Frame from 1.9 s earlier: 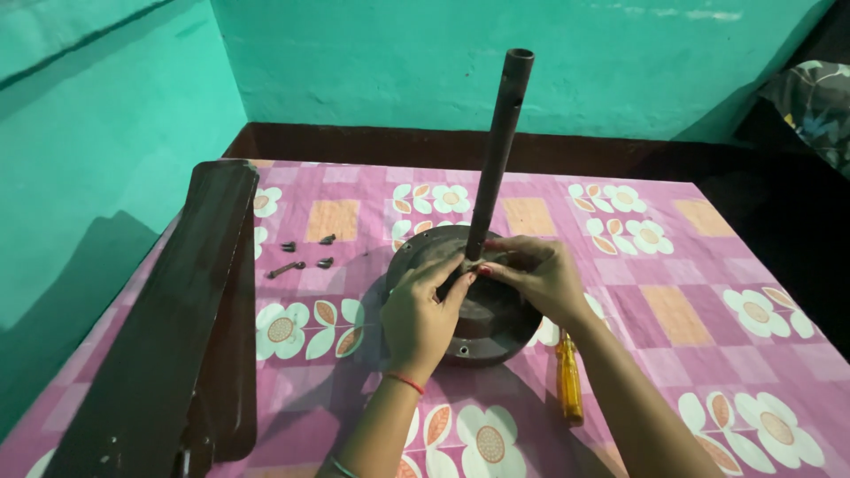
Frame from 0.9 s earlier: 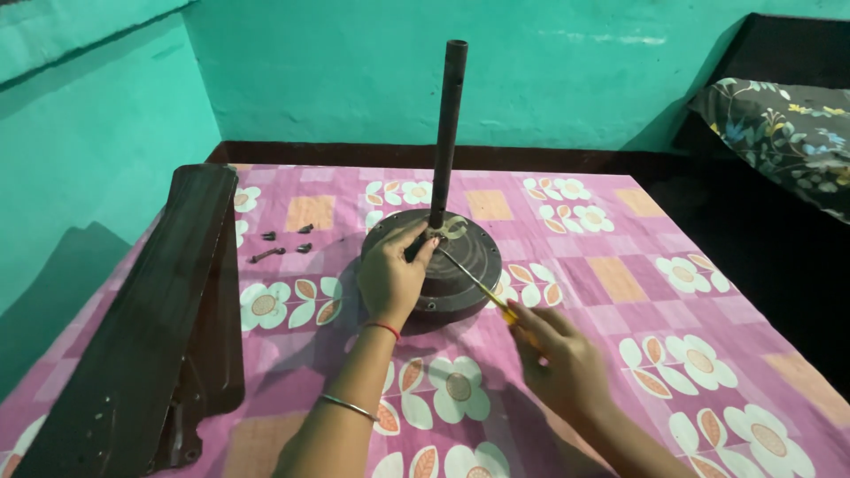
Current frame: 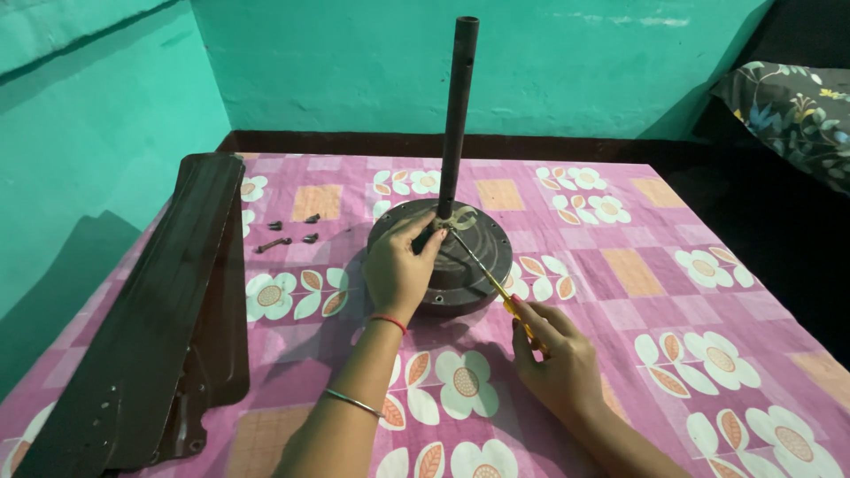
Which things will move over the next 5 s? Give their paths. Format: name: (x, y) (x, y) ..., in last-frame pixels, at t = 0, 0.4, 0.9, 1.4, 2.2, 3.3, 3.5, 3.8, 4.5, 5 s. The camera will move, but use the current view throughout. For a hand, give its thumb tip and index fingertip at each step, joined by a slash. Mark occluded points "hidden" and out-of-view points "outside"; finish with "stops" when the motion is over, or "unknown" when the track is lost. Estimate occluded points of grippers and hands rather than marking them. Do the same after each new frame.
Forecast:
right hand: (516, 330)/(512, 297) (518, 327)/(515, 297) (518, 321)/(516, 296) (519, 313)/(524, 299) (512, 320)/(523, 302) (511, 327)/(499, 310) (517, 321)/(517, 290) (518, 322)/(514, 305) (520, 315)/(525, 292) (519, 313)/(526, 297)

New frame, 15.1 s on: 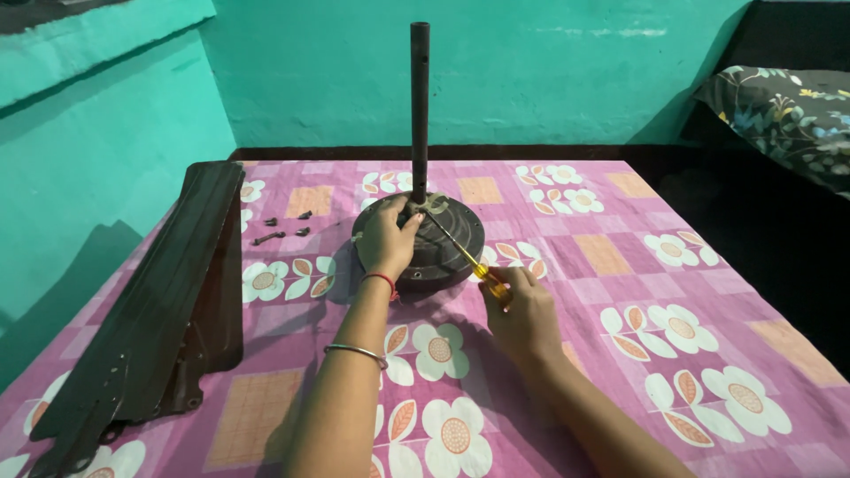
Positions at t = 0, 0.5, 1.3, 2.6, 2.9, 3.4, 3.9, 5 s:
yellow-handled screwdriver: (475, 266) (476, 266) (475, 262) (472, 262) (474, 256) (468, 295) hidden (436, 326)
left hand: (422, 216)/(414, 200) (422, 216)/(414, 200) (421, 216)/(413, 199) (421, 218)/(417, 200) (420, 217)/(416, 196) (413, 230)/(412, 199) (281, 231)/(282, 218) (264, 250)/(262, 250)
right hand: (482, 287)/(492, 271) (481, 285)/(489, 277) (489, 279)/(485, 258) (479, 284)/(472, 262) (484, 281)/(477, 258) (483, 317)/(477, 296) (430, 347)/(421, 315) (296, 256)/(292, 252)

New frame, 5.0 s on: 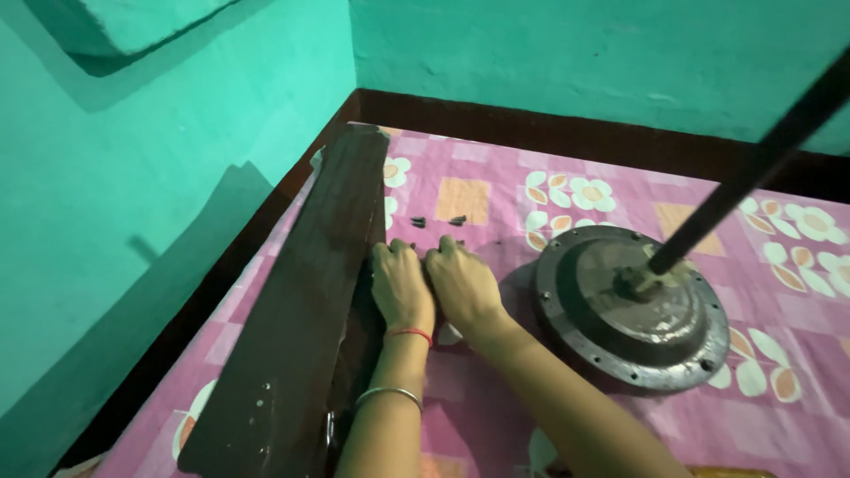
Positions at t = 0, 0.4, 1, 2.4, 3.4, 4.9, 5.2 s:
dark ceiling fan motor with rod: (631, 305) (631, 305) (628, 316) (616, 302) (608, 310) (618, 308) (618, 309)
left hand: (409, 256)/(406, 254) (455, 248)/(454, 238) (650, 266)/(645, 244) (591, 267)/(600, 255) (574, 272)/(577, 262) (619, 248)/(617, 225) (623, 242)/(612, 229)
right hand: (443, 270)/(439, 264) (583, 307)/(573, 288) (679, 279)/(677, 258) (681, 314)/(679, 296) (670, 308)/(668, 291) (662, 277)/(652, 256) (661, 279)/(655, 261)

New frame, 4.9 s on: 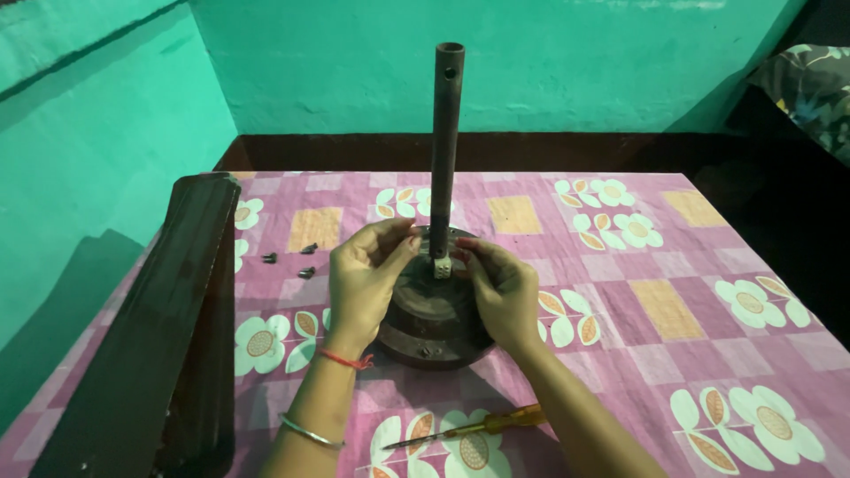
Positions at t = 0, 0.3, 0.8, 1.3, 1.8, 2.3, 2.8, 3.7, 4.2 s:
long metal bolt: (421, 232) (427, 234) (433, 235) (439, 236) (445, 237) stops
left hand: (414, 242)/(412, 222) (421, 235)/(414, 226) (428, 242)/(426, 234) (438, 248)/(426, 229) stops
right hand: (469, 258)/(459, 242) (467, 260)/(460, 245) (476, 257)/(473, 239) (463, 240)/(466, 225) (460, 247)/(462, 228) (462, 246)/(462, 227) (464, 244)/(459, 235) (467, 239)/(465, 234) (464, 247)/(465, 224)

